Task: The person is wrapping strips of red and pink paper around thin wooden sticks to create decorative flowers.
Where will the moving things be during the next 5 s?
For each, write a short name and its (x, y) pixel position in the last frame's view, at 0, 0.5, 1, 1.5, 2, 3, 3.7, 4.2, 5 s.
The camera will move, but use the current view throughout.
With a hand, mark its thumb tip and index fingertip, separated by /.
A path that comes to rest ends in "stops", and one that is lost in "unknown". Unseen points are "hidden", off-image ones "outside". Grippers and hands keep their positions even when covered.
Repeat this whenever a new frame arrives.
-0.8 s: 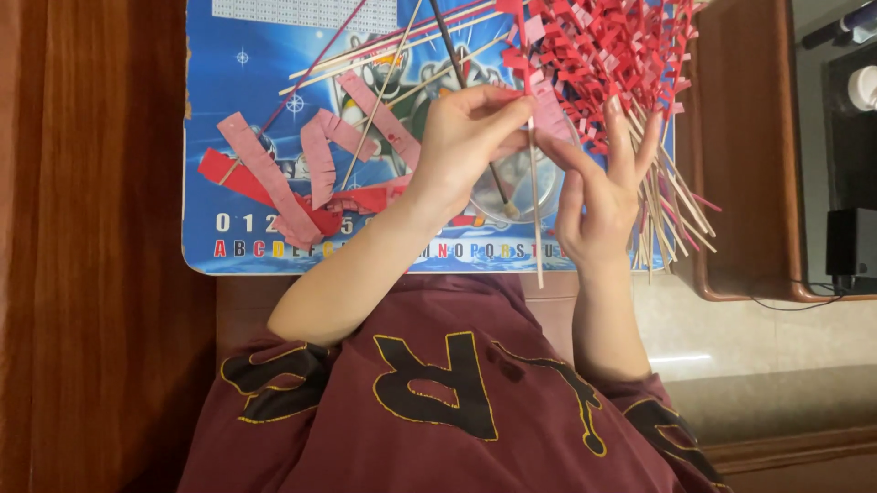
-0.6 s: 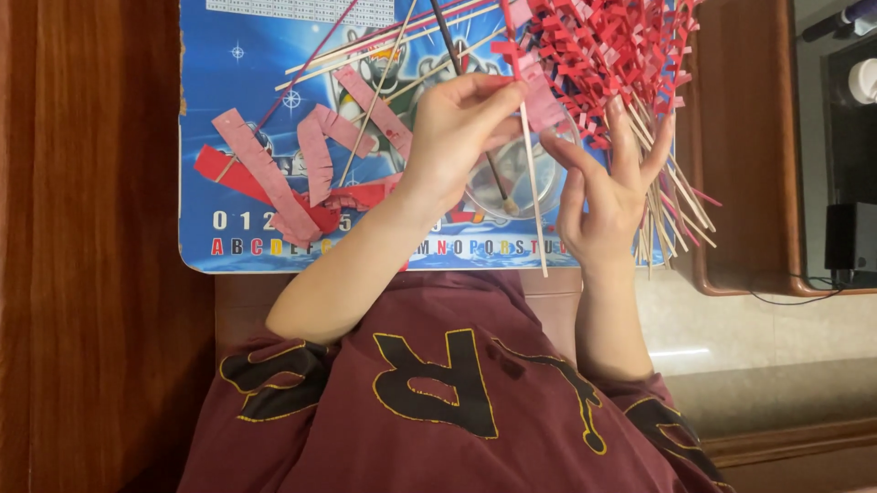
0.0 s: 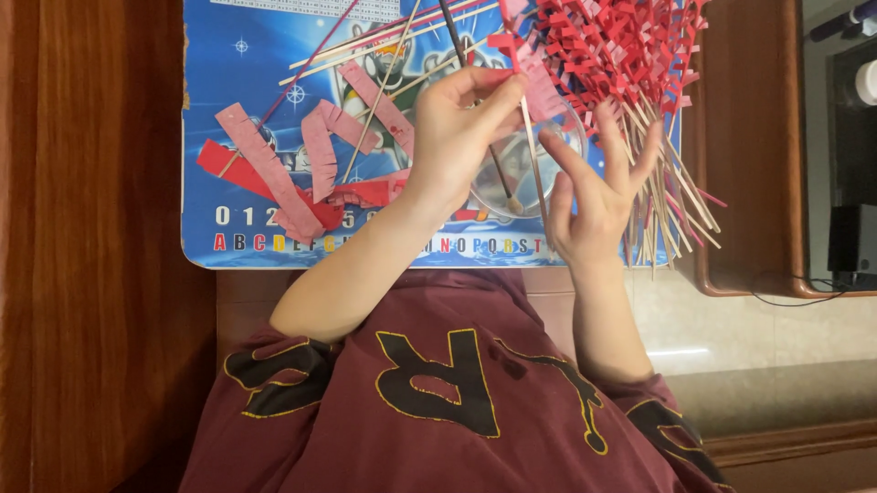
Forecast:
wooden stick wrapped in fringed red and pink paper: (521, 82) (532, 79) (550, 82) (563, 85) (585, 90) (586, 96) (604, 108) (663, 111) (652, 106)
left hand: (517, 85)/(522, 83) (519, 84)/(535, 68) (536, 102)/(555, 97) (552, 119)/(579, 122) (568, 147)/(593, 137) (569, 153)/(584, 142) (574, 167)/(582, 158) (574, 176)/(569, 160) (566, 160)/(574, 144)
right hand: (562, 170)/(548, 139) (541, 172)/(548, 152) (552, 178)/(550, 155) (568, 177)/(550, 158) (586, 183)/(554, 189) (667, 158)/(636, 122) (603, 138)/(598, 125) (597, 149)/(605, 136) (611, 140)/(613, 121)

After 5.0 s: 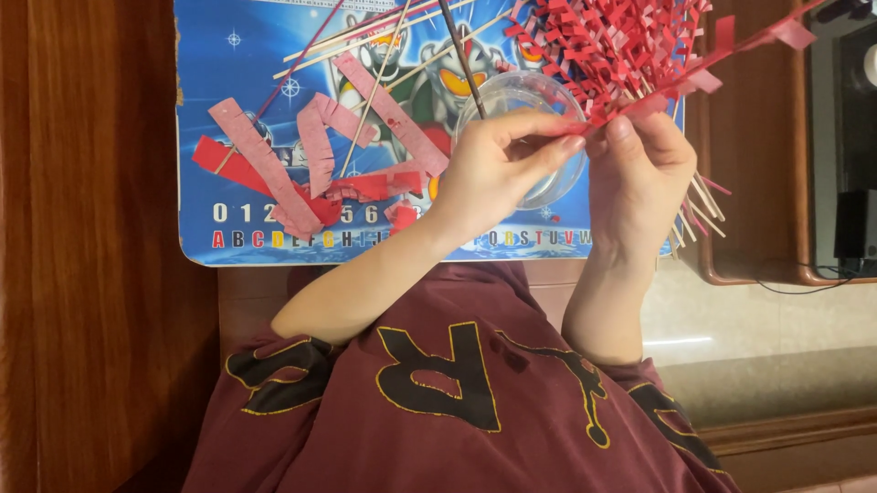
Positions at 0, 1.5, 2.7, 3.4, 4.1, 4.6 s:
wooden stick wrapped in fringed red and pink paper: (665, 90) (631, 77) (696, 55) (713, 50) (698, 76) (730, 98)
left hand: (573, 148)/(582, 130) (566, 133)/(572, 120) (557, 146)/(568, 136) (559, 146)/(569, 138) (566, 146)/(560, 138) (576, 146)/(570, 140)
right hand: (621, 126)/(623, 106) (633, 128)/(609, 94) (591, 136)/(618, 102) (591, 138)/(618, 102) (582, 138)/(607, 109) (583, 140)/(617, 102)

